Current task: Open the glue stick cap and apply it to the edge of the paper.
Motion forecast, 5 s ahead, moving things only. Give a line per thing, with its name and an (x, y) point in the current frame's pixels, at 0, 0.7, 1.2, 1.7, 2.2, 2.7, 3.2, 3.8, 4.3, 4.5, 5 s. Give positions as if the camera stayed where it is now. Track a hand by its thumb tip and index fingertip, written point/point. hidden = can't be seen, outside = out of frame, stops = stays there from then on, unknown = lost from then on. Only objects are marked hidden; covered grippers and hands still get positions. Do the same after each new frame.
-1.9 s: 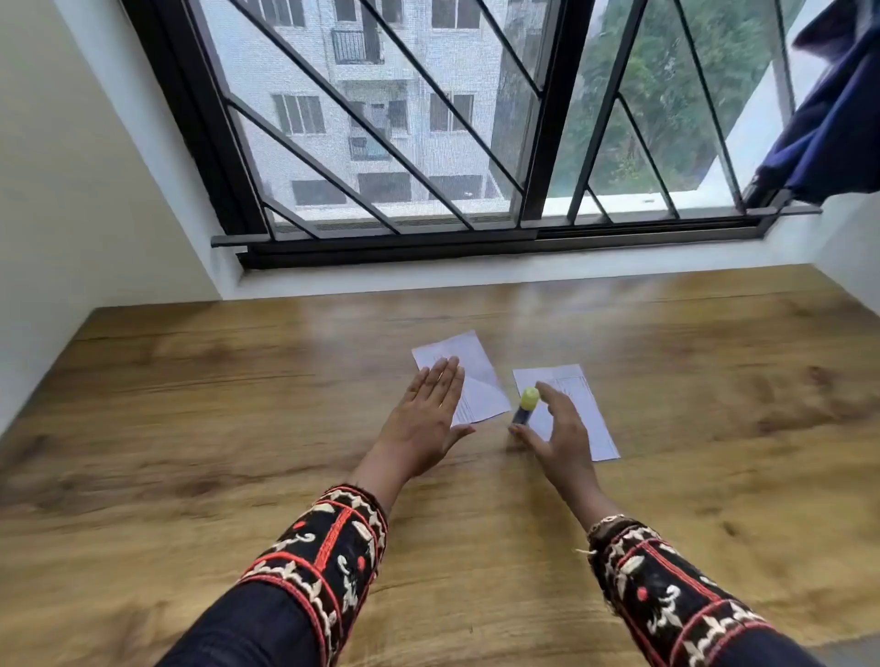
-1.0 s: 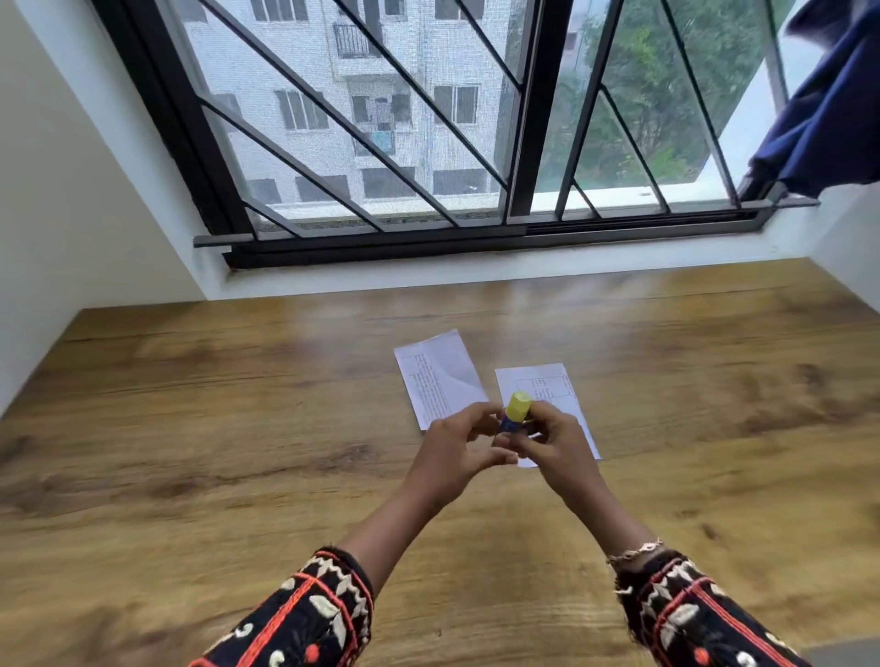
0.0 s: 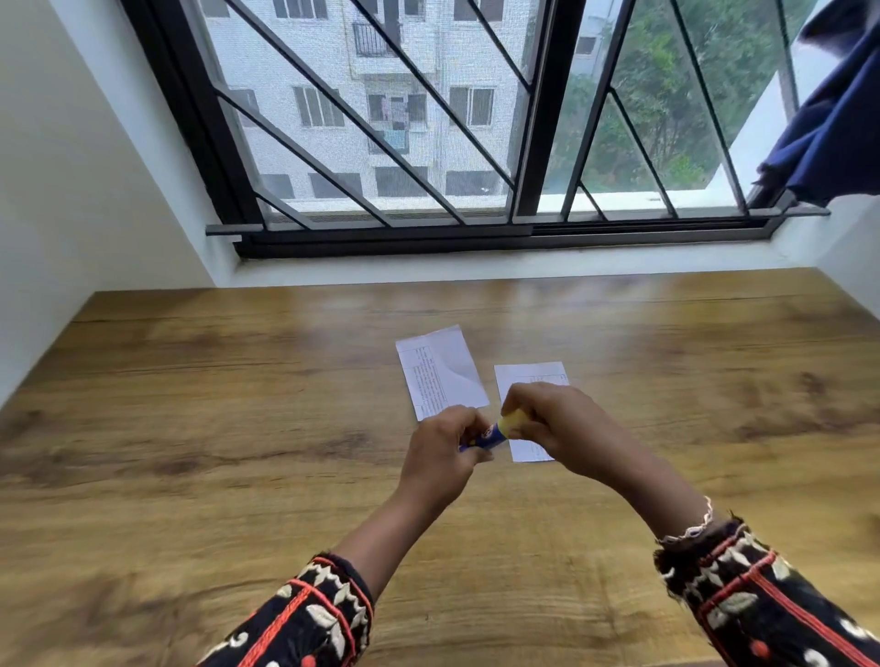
blue glue stick: (488, 437) (500, 447) (502, 446) (495, 428) (509, 430) (517, 422) (517, 421) (511, 420) (506, 416) (509, 419) (502, 412)
yellow glue stick cap: (513, 422) (529, 436) (536, 431) (602, 455) (612, 482) stops
left hand: (489, 456)/(487, 439) (497, 459)/(495, 444) (495, 456)/(494, 444) (503, 438)/(508, 419) (518, 442)/(512, 433) (535, 441)/(509, 430) (529, 436)/(510, 429) (521, 434)/(507, 428) (520, 431)/(499, 423) (520, 432)/(502, 425) (515, 429)/(500, 414)
right hand: (502, 430)/(504, 415) (518, 448)/(519, 431) (529, 440)/(524, 428) (599, 472)/(589, 447) (619, 500)/(602, 473) (555, 467)/(541, 437) (510, 424)/(502, 435) (505, 436)/(497, 436) (509, 426)/(494, 432) (507, 424)/(489, 441) (506, 425)/(490, 431)

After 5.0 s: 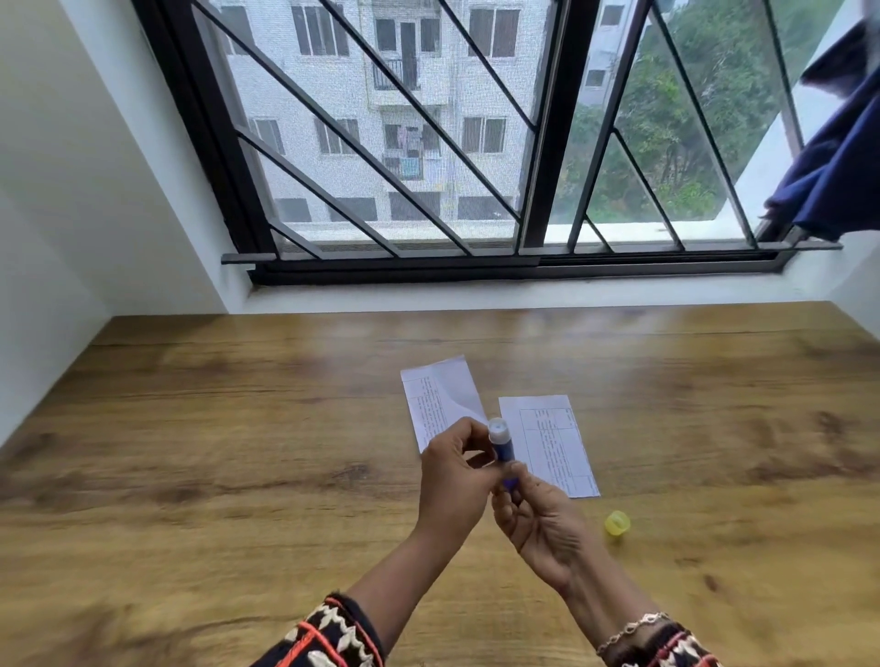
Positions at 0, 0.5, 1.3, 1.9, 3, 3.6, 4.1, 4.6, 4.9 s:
blue glue stick: (503, 450) (500, 445) (496, 440) (531, 436) (536, 467) (430, 418) (416, 416) stops
white paper with printed text: (443, 400) (443, 400) (443, 400) (445, 399) (445, 498) stops
left hand: (516, 467)/(500, 453) (517, 461)/(496, 445) (513, 453)/(489, 438) (483, 420)/(471, 399) (464, 574)/(466, 523) (464, 525)/(469, 484) stops
right hand: (506, 464)/(490, 468) (511, 458)/(487, 463) (514, 462)/(483, 452) (550, 444)/(519, 430) (539, 455)/(524, 453) (422, 423)/(423, 427) (410, 425)/(413, 425) stops

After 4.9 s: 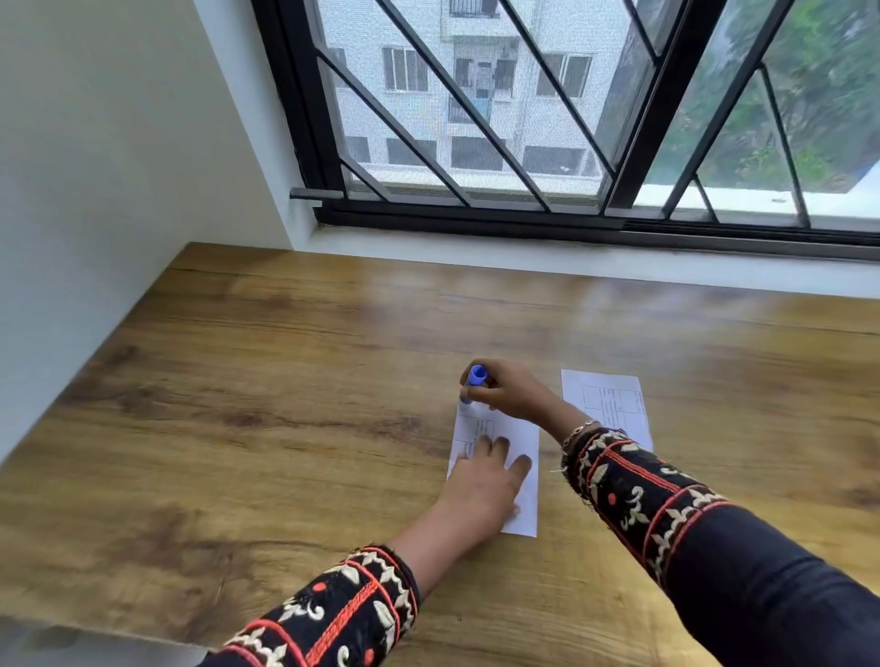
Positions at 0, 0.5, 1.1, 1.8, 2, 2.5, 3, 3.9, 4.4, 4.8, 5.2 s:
blue glue stick: (473, 381) (493, 384) (534, 394) (547, 404) (546, 409) (548, 443) (543, 489) (578, 446) (566, 417) (552, 403) (547, 406)
left hand: (512, 496)/(518, 453) (511, 497)/(520, 453) (514, 497)/(518, 458) (501, 487)/(513, 453) (504, 485)/(509, 448) (502, 486)/(508, 453) (501, 486)/(509, 450) (508, 457)/(476, 427) (496, 477)/(507, 440) stops
right hand: (463, 390)/(469, 387) (485, 392)/(488, 392) (525, 403)/(527, 401) (535, 413)/(540, 411) (535, 418)/(539, 417) (533, 454)/(535, 450) (527, 498)/(531, 494) (568, 442)/(565, 447) (553, 414)/(553, 419) (537, 406)/(543, 411) (532, 412)/(542, 415)

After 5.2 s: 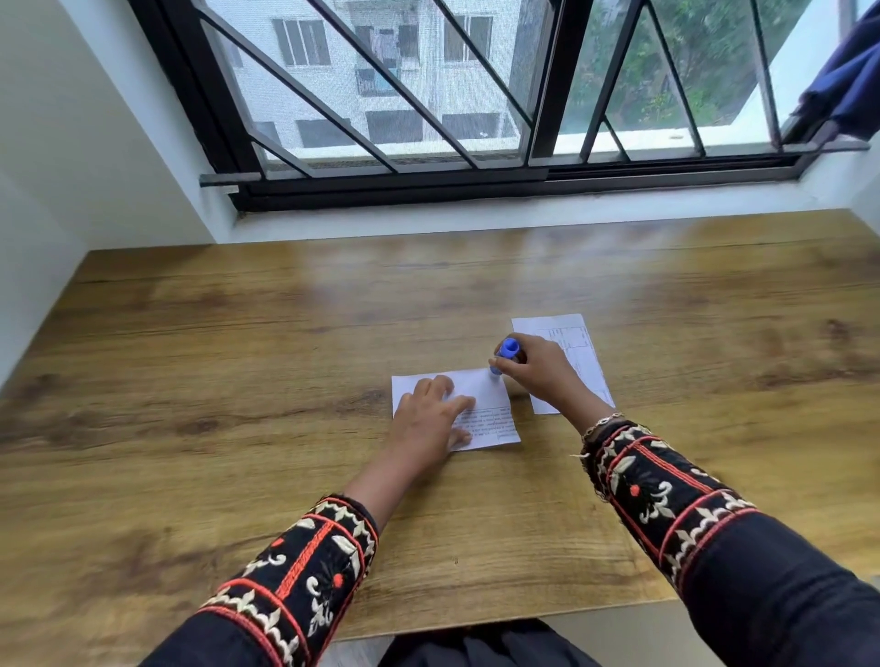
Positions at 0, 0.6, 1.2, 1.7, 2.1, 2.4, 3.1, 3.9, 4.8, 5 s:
blue glue stick: (505, 353) (518, 406) (541, 399) (520, 366) (503, 351) (500, 352) (490, 380) (479, 431) (512, 453) (540, 445)
left hand: (470, 426)/(473, 388) (470, 429)/(472, 390) (460, 422)/(469, 385) (438, 405)/(445, 380) (441, 410)/(445, 379) (440, 403)/(446, 389) (445, 410)/(447, 385) (440, 407)/(447, 384) (443, 409)/(449, 385) (445, 415)/(449, 385)
right hand: (491, 361)/(501, 363) (503, 414)/(510, 410) (528, 398)/(528, 401) (505, 365)/(507, 370) (489, 354)/(498, 359) (487, 359)/(500, 362) (476, 388)/(490, 390) (464, 441)/(476, 439) (510, 470)/(506, 445) (534, 466)/(530, 441)

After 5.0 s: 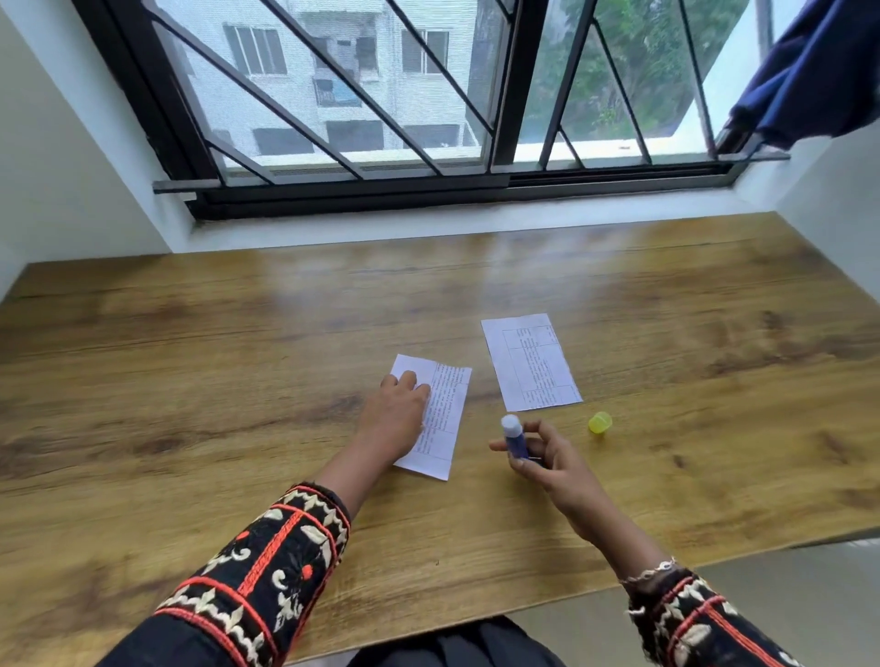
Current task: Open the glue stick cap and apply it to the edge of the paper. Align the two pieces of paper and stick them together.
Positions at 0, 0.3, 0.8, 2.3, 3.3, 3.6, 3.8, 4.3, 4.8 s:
blue glue stick: (516, 439) (588, 414) (647, 382) stops
white paper with printed text: (425, 415) (428, 414) (432, 413) (430, 414) (430, 412) (411, 437) (411, 437) (391, 419) (405, 401)
white paper with printed table: (531, 362) (531, 362) (531, 362) (532, 356) (488, 337) (456, 364) (453, 385) (454, 418) (461, 417)
left hand: (421, 417)/(423, 387) (419, 411)/(425, 381) (423, 411)/(427, 378) (421, 411)/(426, 379) (420, 400)/(428, 379) (412, 343)/(420, 346) (409, 369)/(413, 359) (398, 370)/(374, 366) (410, 378)/(377, 366)
right hand: (510, 461)/(505, 436) (579, 431)/(589, 408) (635, 397)/(649, 378) (500, 378)/(516, 367) (519, 345)/(510, 338) (491, 377)/(482, 368) (490, 363)/(474, 375) (480, 405)/(472, 392) (492, 396)/(483, 386)

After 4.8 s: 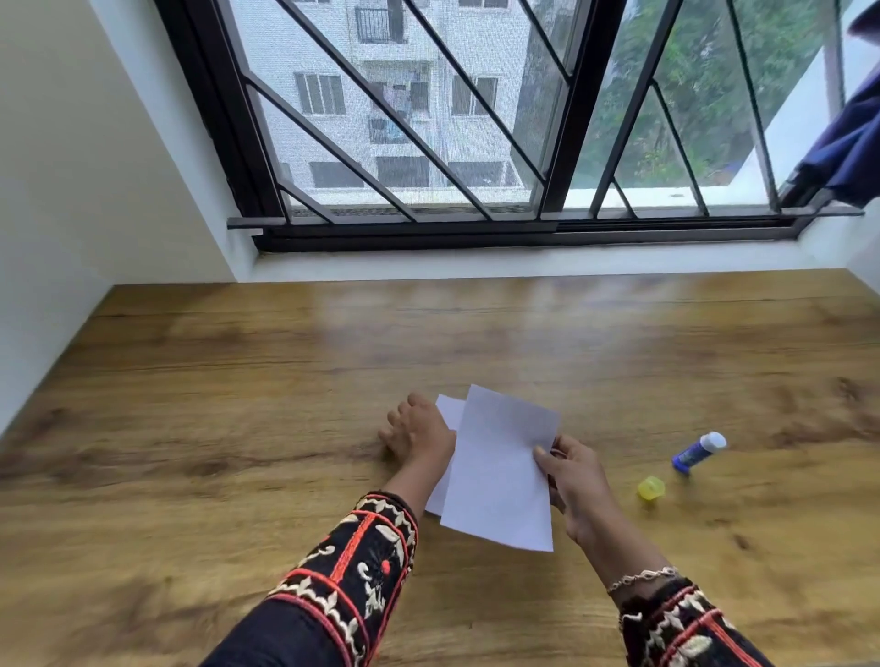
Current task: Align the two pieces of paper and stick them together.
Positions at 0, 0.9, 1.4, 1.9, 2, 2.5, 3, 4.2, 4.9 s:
white paper with printed text: (445, 447) (480, 382) (448, 492) (448, 497) (447, 498) hidden hidden hidden hidden
left hand: (450, 422)/(417, 406) (447, 421)/(451, 418) (454, 431)/(457, 417) (459, 433)/(458, 418) (461, 434)/(459, 418) (438, 391)/(458, 416) (455, 405)/(458, 409) (451, 407)/(458, 413) (455, 403)/(454, 405)
right hand: (535, 449)/(526, 438) (523, 421)/(527, 413) (526, 414)/(528, 405) (525, 414)/(529, 409) (524, 415)/(527, 411) (524, 416)/(528, 413) (521, 416)/(525, 415) (518, 421)/(514, 420) (523, 422)/(524, 421)

